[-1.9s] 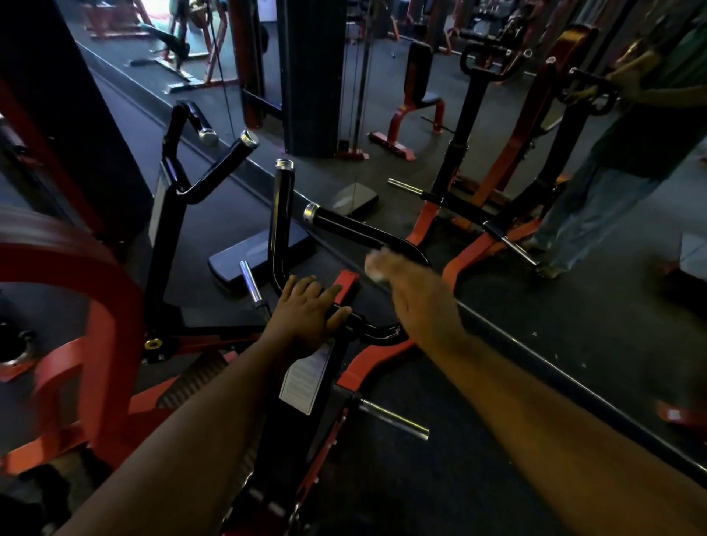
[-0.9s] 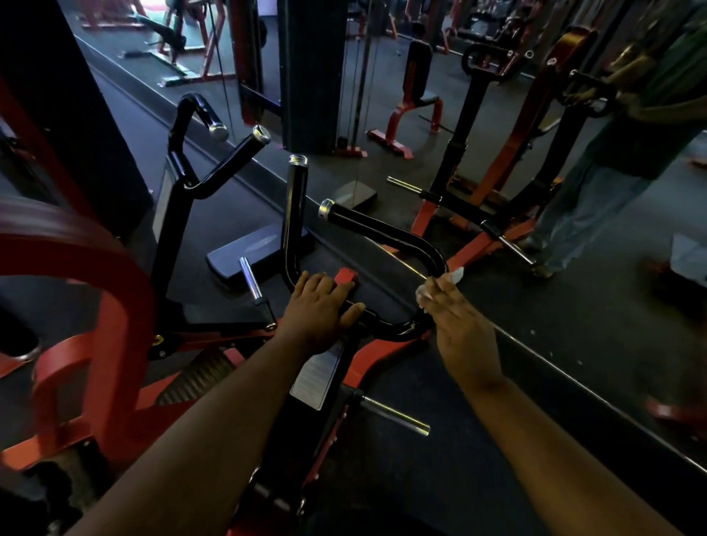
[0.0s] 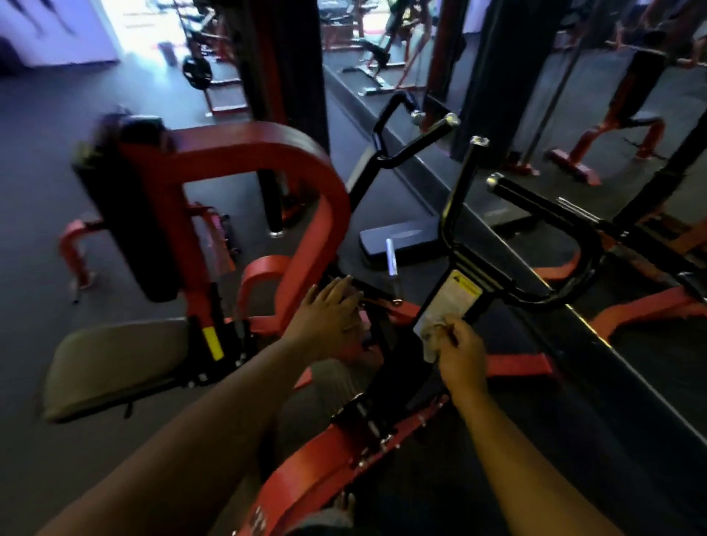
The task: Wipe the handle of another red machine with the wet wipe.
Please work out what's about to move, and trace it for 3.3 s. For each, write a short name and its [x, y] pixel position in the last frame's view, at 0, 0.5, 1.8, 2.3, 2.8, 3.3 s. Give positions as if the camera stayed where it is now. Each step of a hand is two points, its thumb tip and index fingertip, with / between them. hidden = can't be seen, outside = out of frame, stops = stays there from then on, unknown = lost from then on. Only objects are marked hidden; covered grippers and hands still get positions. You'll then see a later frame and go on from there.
white wet wipe: [432, 338] [306, 305] [272, 207] [285, 206] [277, 227] [291, 234]
left hand: [364, 325]/[362, 289] [235, 267]/[230, 228] [261, 154]/[243, 115] stops
right hand: [434, 329]/[434, 324] [310, 295]/[306, 293] [253, 214]/[260, 203] [256, 214]/[271, 205] [252, 233]/[260, 235] [285, 235]/[282, 229]

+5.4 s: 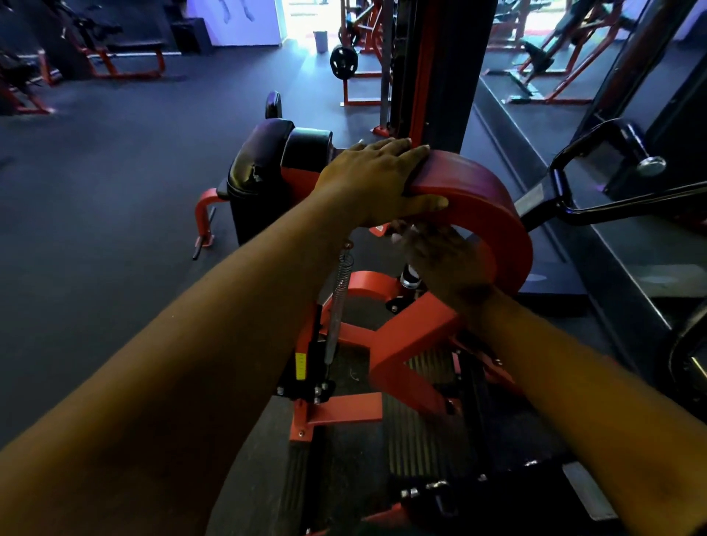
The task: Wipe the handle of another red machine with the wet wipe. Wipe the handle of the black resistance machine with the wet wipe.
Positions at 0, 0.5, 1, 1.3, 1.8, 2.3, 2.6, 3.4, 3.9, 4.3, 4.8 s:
white wet wipe: hidden [442, 255] [439, 262] [429, 249] [416, 310] [243, 450] outside outside outside outside outside

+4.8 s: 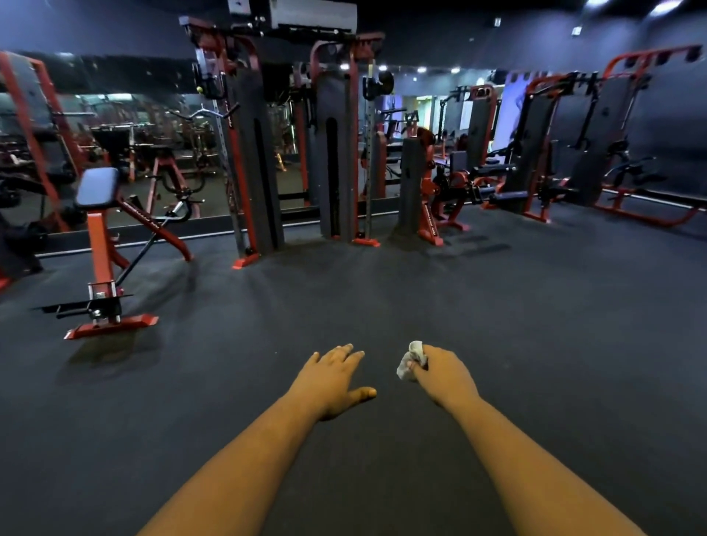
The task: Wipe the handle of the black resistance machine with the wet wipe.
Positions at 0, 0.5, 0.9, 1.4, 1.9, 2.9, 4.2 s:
white wet wipe: [411, 360] [373, 277] [373, 238] [378, 207] [367, 188] [375, 183] [386, 166]
left hand: [373, 388]/[360, 345] [354, 290]/[346, 272] [355, 246]/[350, 234] [365, 212]/[360, 204] [358, 191]/[355, 186] [370, 178]/[371, 178] [385, 164]/[386, 169]
right hand: [411, 364]/[411, 369] [373, 277]/[374, 282] [373, 238]/[373, 242] [379, 207]/[378, 210] [367, 188]/[367, 189] [384, 187]/[380, 184] [387, 161]/[385, 160]

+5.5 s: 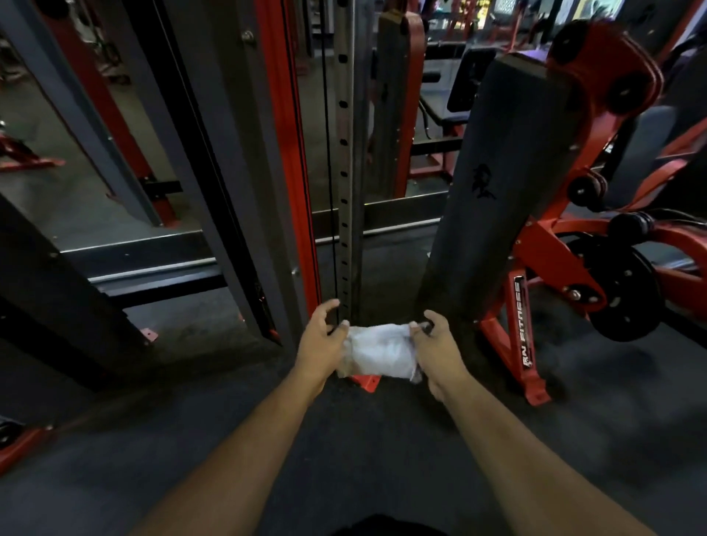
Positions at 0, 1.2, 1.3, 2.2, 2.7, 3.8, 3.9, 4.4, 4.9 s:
white wet wipe: [380, 351] [393, 305] [393, 312] [391, 310] [391, 227] [509, 62] [551, 40] outside outside
left hand: [346, 321]/[338, 301] [361, 274]/[361, 279] [374, 278]/[371, 282] [370, 272]/[397, 295] [358, 204]/[382, 185] [498, 63]/[507, 12] [544, 35]/outside outside outside
right hand: [409, 326]/[427, 310] [434, 325]/[435, 319] [432, 349]/[429, 334] [397, 283]/[392, 289] [427, 216]/[410, 213] [518, 56]/[514, 45] [554, 35]/[550, 21] outside outside

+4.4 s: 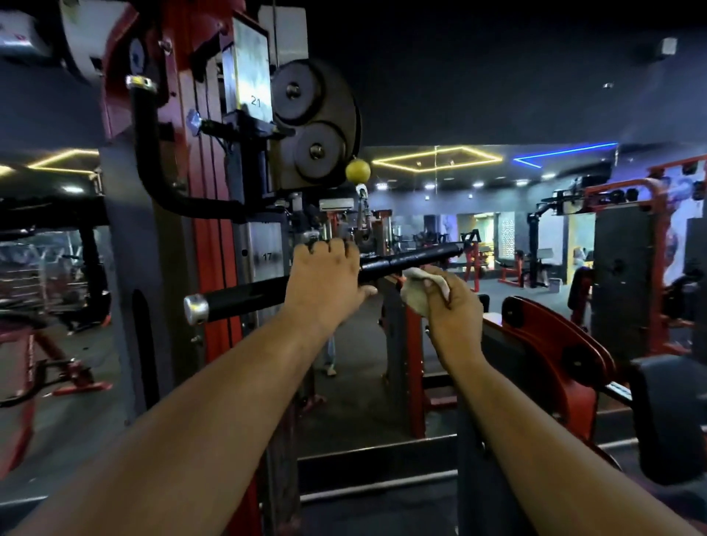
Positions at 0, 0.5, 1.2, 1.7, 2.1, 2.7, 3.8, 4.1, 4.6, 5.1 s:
white wet wipe: [423, 288] [383, 263] [382, 260] [446, 248] [459, 241] [415, 253] [414, 257] [448, 227] [384, 265] [473, 259]
left hand: [372, 285]/[340, 246] [367, 277]/[339, 265] [364, 275]/[339, 262] [378, 279]/[346, 262] [371, 280]/[343, 261] [372, 278]/[344, 265] [372, 280]/[343, 270] stops
right hand: [430, 282]/[426, 269] [392, 273]/[378, 245] [392, 285]/[378, 257] [449, 264]/[441, 243] [457, 243]/[456, 232] [420, 261]/[410, 236] [411, 266]/[398, 248] [457, 234]/[442, 221] [389, 266]/[373, 256] [468, 263]/[474, 251]

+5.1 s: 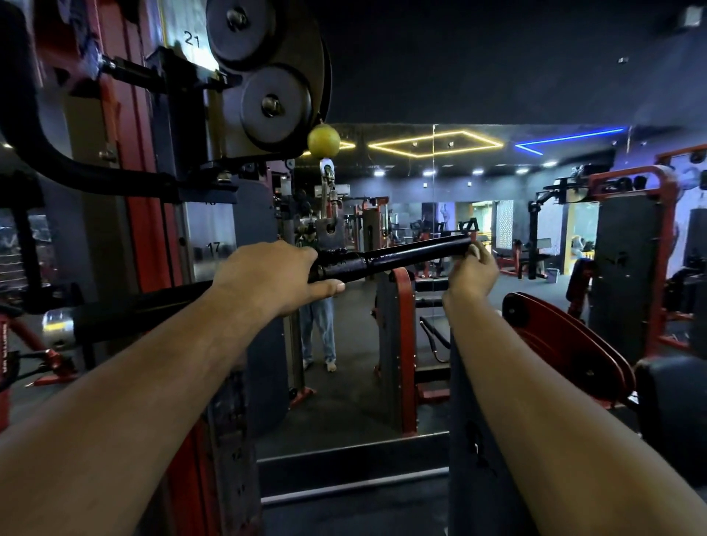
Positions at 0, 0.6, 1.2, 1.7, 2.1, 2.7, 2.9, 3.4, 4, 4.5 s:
white wet wipe: [474, 252] [381, 294] [346, 263] [358, 256] [441, 233] [460, 233] [439, 244] [445, 220] [430, 242] [380, 257]
left hand: [344, 284]/[304, 269] [338, 283]/[298, 273] [329, 281]/[297, 266] [341, 280]/[306, 270] [346, 281]/[309, 273] [340, 281]/[302, 262] [332, 282]/[295, 260] [336, 283]/[298, 267] stops
right hand: [467, 258]/[475, 243] [390, 290]/[387, 275] [347, 282]/[334, 258] [352, 272]/[339, 247] [438, 232]/[435, 225] [459, 243]/[455, 229] [438, 249]/[430, 243] [449, 226]/[438, 208] [428, 245]/[422, 226] [373, 271]/[366, 254]

